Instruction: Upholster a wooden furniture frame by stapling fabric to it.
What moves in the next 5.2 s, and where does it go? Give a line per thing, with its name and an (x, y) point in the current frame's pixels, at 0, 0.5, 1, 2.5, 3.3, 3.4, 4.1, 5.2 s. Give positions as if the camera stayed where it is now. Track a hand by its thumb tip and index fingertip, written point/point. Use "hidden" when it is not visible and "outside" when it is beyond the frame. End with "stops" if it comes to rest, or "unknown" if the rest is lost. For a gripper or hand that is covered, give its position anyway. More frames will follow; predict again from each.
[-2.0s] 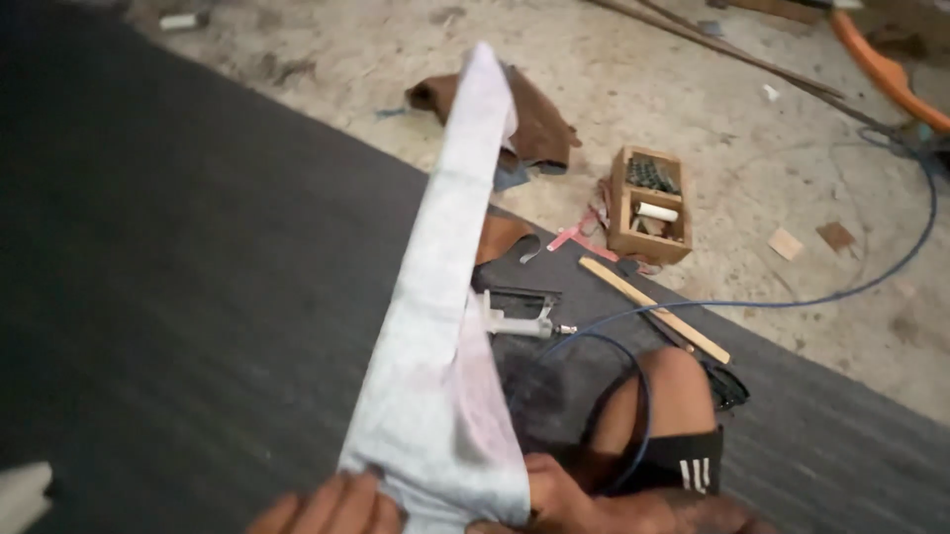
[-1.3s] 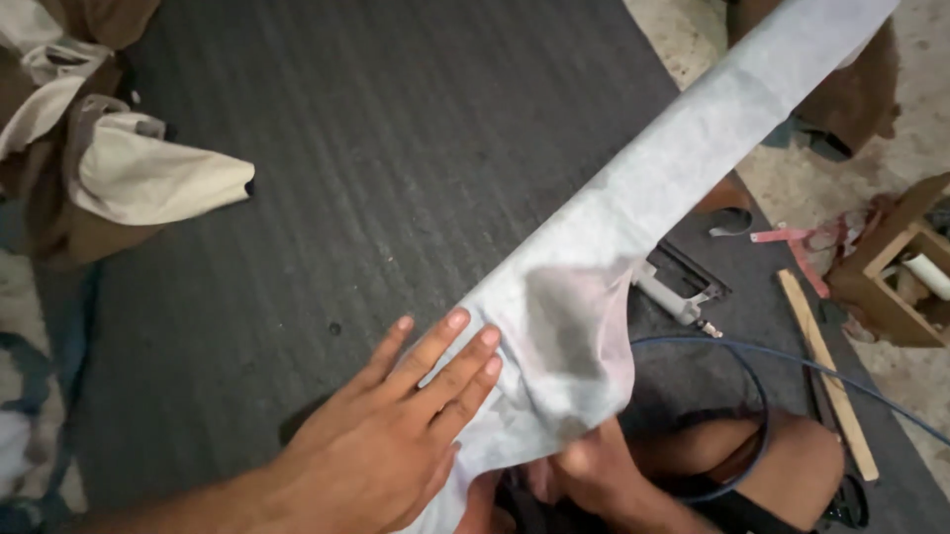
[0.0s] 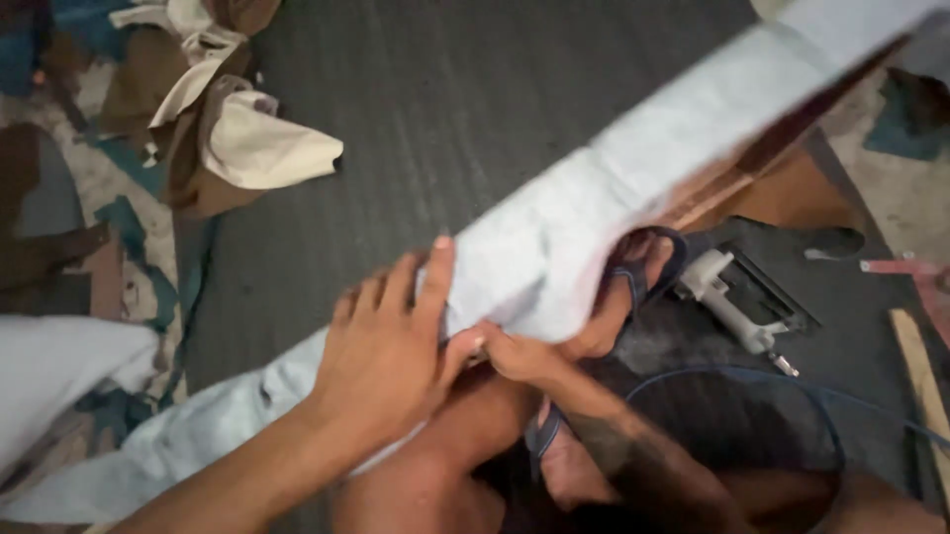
light grey upholstery fabric: (512, 267) (462, 223) (463, 224) (514, 276) (525, 287) (519, 287) (477, 237) (500, 237)
wooden furniture frame: (653, 215) (580, 264) (502, 319) (650, 251) (724, 198) (709, 205) (597, 271) (601, 269)
pneumatic staple gun: (738, 304) (738, 304) (715, 307) (737, 363) (693, 368) (693, 368) (693, 368) (558, 352)
blue air hose: (779, 378) (779, 378) (779, 378) (779, 378) (779, 378) (779, 378) (779, 378) (513, 482)
left hand: (470, 337)/(432, 243) (418, 286)/(386, 221) (424, 280)/(399, 220) (469, 340)/(428, 246) (476, 361)/(434, 243) (477, 361)/(433, 243) (477, 295)/(420, 239) (469, 293)/(432, 247)
right hand: (477, 328)/(459, 330) (454, 308)/(449, 293) (715, 329)/(738, 317) (678, 356)/(734, 331) (577, 362)/(556, 343) (568, 360)/(550, 346) (479, 284)/(467, 292) (587, 385)/(547, 347)

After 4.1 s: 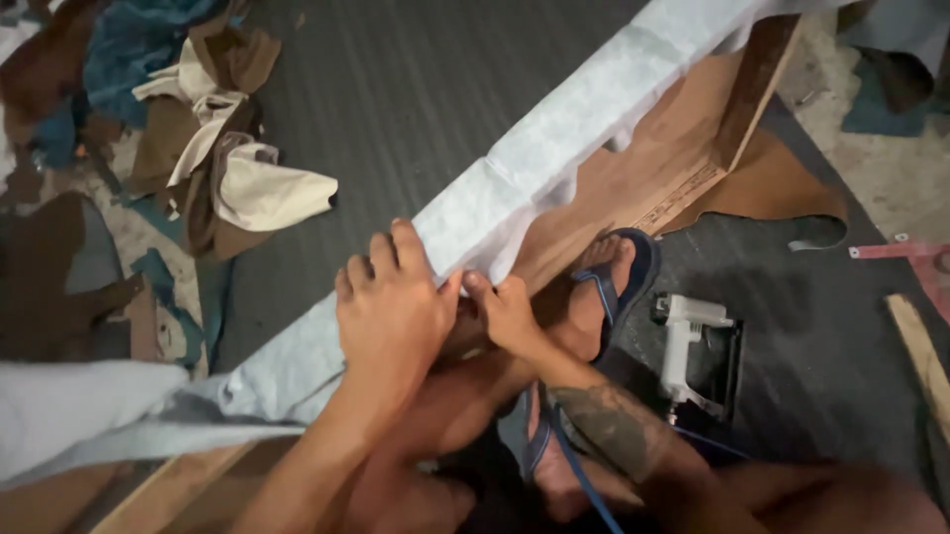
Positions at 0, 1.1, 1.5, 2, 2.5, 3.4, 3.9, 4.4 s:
light grey upholstery fabric: (460, 225) (473, 218) (484, 219) (495, 203) (515, 194) (493, 220) (491, 222) (485, 238)
wooden furniture frame: (564, 237) (570, 237) (578, 242) (578, 240) (595, 225) (566, 254) (548, 270) (544, 283)
pneumatic staple gun: (693, 353) (546, 328) (507, 336) (548, 348) (540, 327) (532, 358) (521, 363) (511, 375)
blue air hose: (705, 442) (507, 460) (518, 519) (521, 508) (540, 516) (590, 523) (584, 519) (593, 519)
left hand: (458, 273)/(398, 222) (453, 274)/(411, 230) (450, 274)/(419, 227) (502, 257)/(433, 185) (484, 248)/(454, 190) (475, 287)/(440, 211) (445, 291)/(460, 216) (439, 292)/(428, 220)
right hand: (472, 275)/(463, 285) (576, 355)/(536, 323) (536, 332)/(505, 326) (577, 351)/(540, 331) (574, 328)/(539, 317) (564, 350)/(529, 346) (550, 348)/(513, 346) (535, 349)/(544, 383)

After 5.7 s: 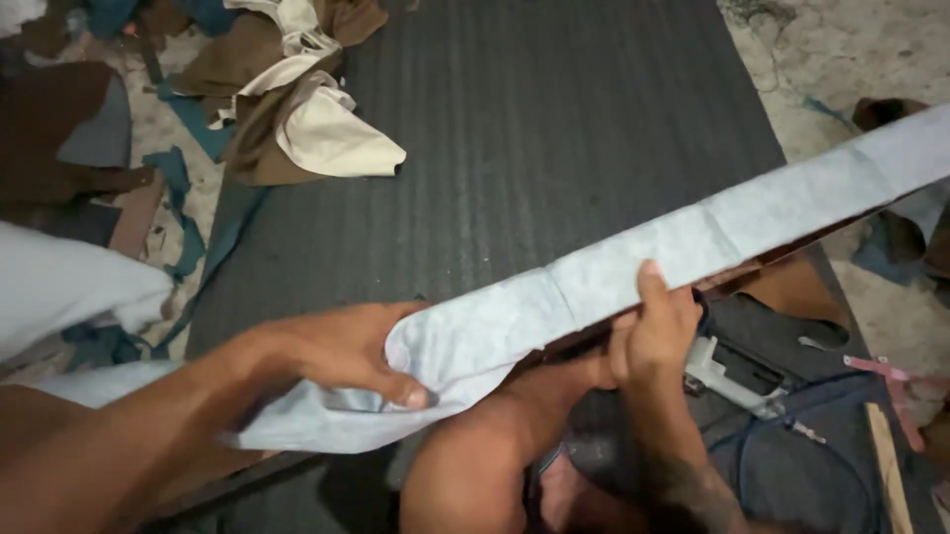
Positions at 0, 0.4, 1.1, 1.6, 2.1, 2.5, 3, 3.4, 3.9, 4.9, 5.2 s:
light grey upholstery fabric: (490, 326) (551, 280) (578, 304) (583, 324) (568, 334) (586, 339) (592, 338) (600, 333) (603, 345) (603, 329) (582, 310)
wooden furniture frame: (572, 341) (558, 296) (593, 286) (601, 299) (589, 300) (593, 293) (602, 286) (614, 275) (621, 282) (621, 288) (598, 283)
left hand: (428, 390)/(453, 337) (516, 327)/(525, 282) (487, 332)/(508, 319) (486, 329)/(516, 317) (485, 344)/(512, 323) (512, 371)/(525, 344) (515, 367)/(528, 347) (538, 363)/(544, 343) (569, 366)/(594, 302) (577, 357)/(588, 259) (552, 374)/(523, 265)
right hand: (650, 279)/(643, 253) (708, 170)/(694, 149) (707, 190)/(694, 176) (613, 419)/(563, 403) (615, 401)/(566, 382) (621, 429)/(609, 423) (628, 458)/(616, 440) (653, 458)/(636, 428) (620, 466)/(605, 473) (580, 398)/(582, 377) (568, 378)/(578, 348)

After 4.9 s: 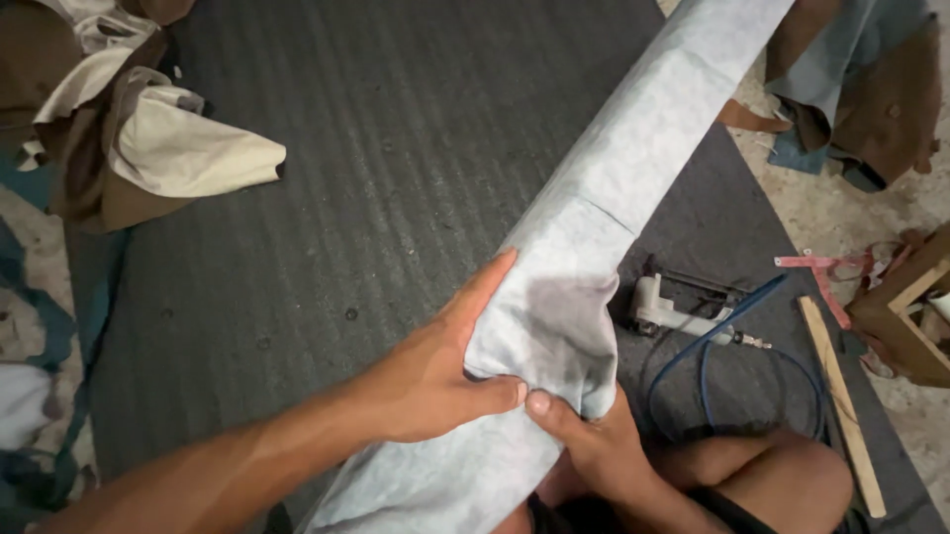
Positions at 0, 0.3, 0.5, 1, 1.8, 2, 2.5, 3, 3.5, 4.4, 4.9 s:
light grey upholstery fabric: (542, 319) (513, 305) (492, 304) (495, 314) (498, 319) (503, 323) (431, 272) (411, 252) (411, 258) (438, 284) (431, 275)
wooden furniture frame: (549, 282) (523, 266) (500, 273) (502, 293) (505, 297) (510, 301) (536, 227) (515, 254) (502, 308) (535, 267) (535, 265)
pneumatic staple gun: (680, 309) (680, 309) (680, 309) (680, 309) (680, 309) (680, 309) (680, 309) (680, 309) (683, 302) (507, 349) (502, 373)
blue air hose: (704, 344) (704, 344) (704, 344) (704, 344) (704, 344) (704, 344) (704, 344) (704, 344) (778, 309) (631, 345) (629, 353)
left hand: (517, 389)/(502, 248) (493, 418)/(424, 282) (477, 447)/(412, 351) (460, 448)/(451, 393) (473, 468)/(500, 432) (462, 477)/(497, 443) (430, 351)/(351, 275) (399, 324)/(333, 249) (406, 326)/(331, 245) (421, 359)/(363, 281) (420, 362)/(360, 281)
right hand: (535, 398)/(533, 360) (517, 381)/(520, 330) (504, 379)/(505, 327) (522, 410)/(512, 365) (535, 435)/(530, 377) (533, 439)/(519, 401) (435, 338)/(429, 320) (415, 322)/(404, 312) (653, 301)/(670, 276) (585, 430)/(591, 401) (542, 427)/(531, 384)

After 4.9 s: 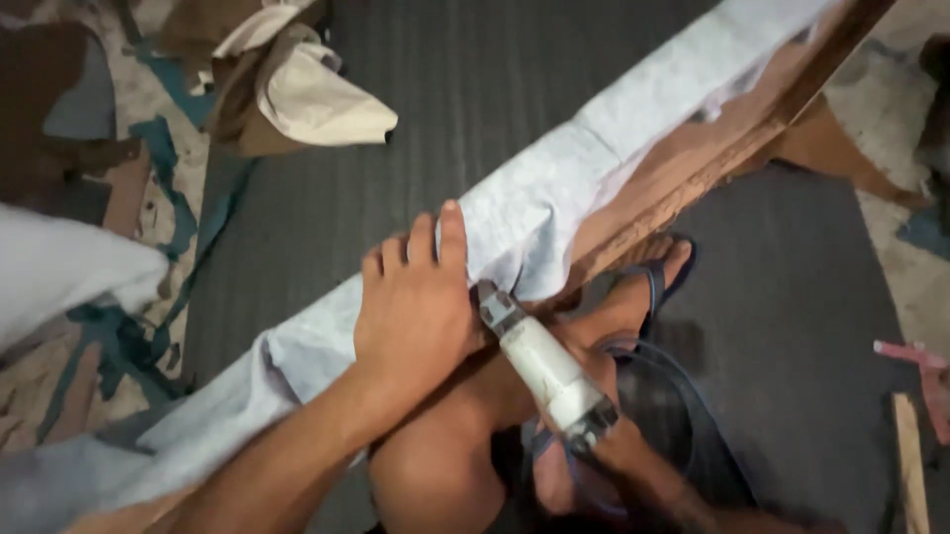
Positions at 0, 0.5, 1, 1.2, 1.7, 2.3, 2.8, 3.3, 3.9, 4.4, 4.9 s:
light grey upholstery fabric: (505, 223) (499, 249) (505, 247) (510, 247) (513, 254) (540, 229) (523, 214) (524, 191) (541, 218) (543, 212) (561, 206)
wooden furniture frame: (601, 237) (601, 239) (624, 215) (628, 217) (613, 233) (631, 236) (590, 258) (573, 255) (613, 234) (612, 233) (626, 240)
pneumatic staple gun: (546, 368) (690, 326) (710, 349) (710, 349) (710, 349) (710, 349) (710, 349) (700, 393) (608, 349) (581, 353) (695, 378)
blue air hose: (683, 386) (834, 400) (769, 309) (769, 309) (769, 309) (769, 309) (769, 309) (884, 377) (798, 358) (822, 368) (888, 383)
left hand: (474, 299)/(445, 207) (478, 313)/(442, 227) (476, 324)/(477, 250) (474, 324)/(480, 254) (427, 288)/(402, 217) (528, 294)/(524, 203) (503, 257)/(482, 179) (506, 252)/(476, 175) (515, 276)/(501, 193) (517, 279)/(498, 192) (523, 258)/(498, 199)
right hand: (571, 436)/(572, 390) (680, 345)/(667, 304) (583, 275)/(557, 239) (557, 260)/(532, 247) (547, 289)/(539, 272) (508, 288)/(508, 273) (585, 320)/(586, 307) (691, 405)/(699, 377) (592, 365)/(555, 343) (560, 359)/(554, 376) (591, 370)/(558, 341)

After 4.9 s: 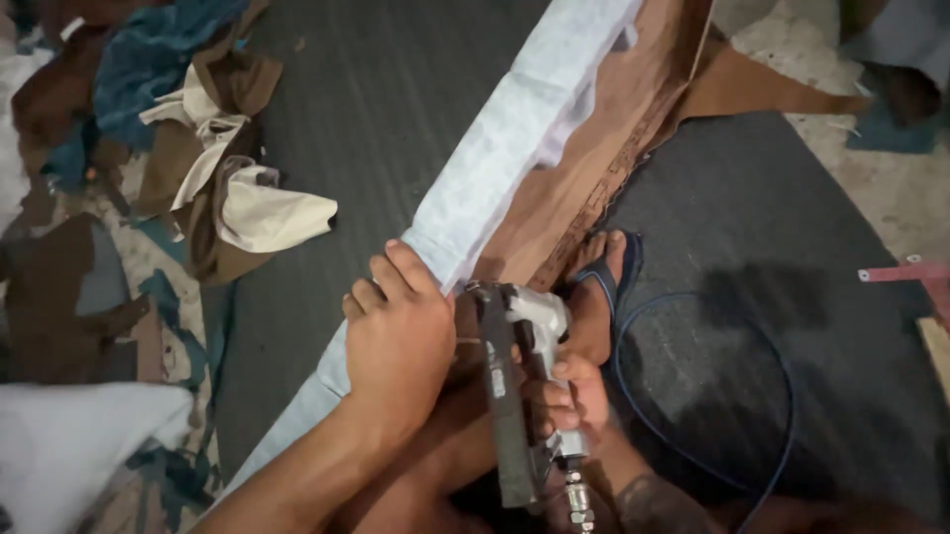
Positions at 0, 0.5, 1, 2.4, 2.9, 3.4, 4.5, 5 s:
light grey upholstery fabric: (453, 230) (458, 248) (431, 279) (429, 262) (405, 272) (411, 271) (436, 299) (434, 303)
wooden furniture frame: (527, 237) (529, 256) (511, 263) (488, 284) (486, 273) (486, 277) (538, 230) (487, 314)
pneumatic staple gun: (527, 378) (517, 383) (537, 380) (486, 390) (515, 373) (432, 395) (664, 448) (664, 448)
blue air hose: (735, 311) (737, 316) (754, 303) (712, 286) (712, 282) (675, 292) (908, 431) (908, 431)
left hand: (440, 291)/(388, 247) (419, 299)/(393, 256) (394, 280)/(408, 258) (409, 328)/(404, 240) (417, 337)/(358, 255) (390, 332)/(358, 254) (338, 526)/(298, 423) (394, 400)/(367, 321)
right hand: (562, 369)/(517, 353) (532, 363)/(515, 374) (564, 411)/(542, 400) (535, 423)/(532, 369) (540, 421)/(539, 399) (531, 469)/(514, 379) (478, 280)/(483, 244) (476, 102)/(486, 72)

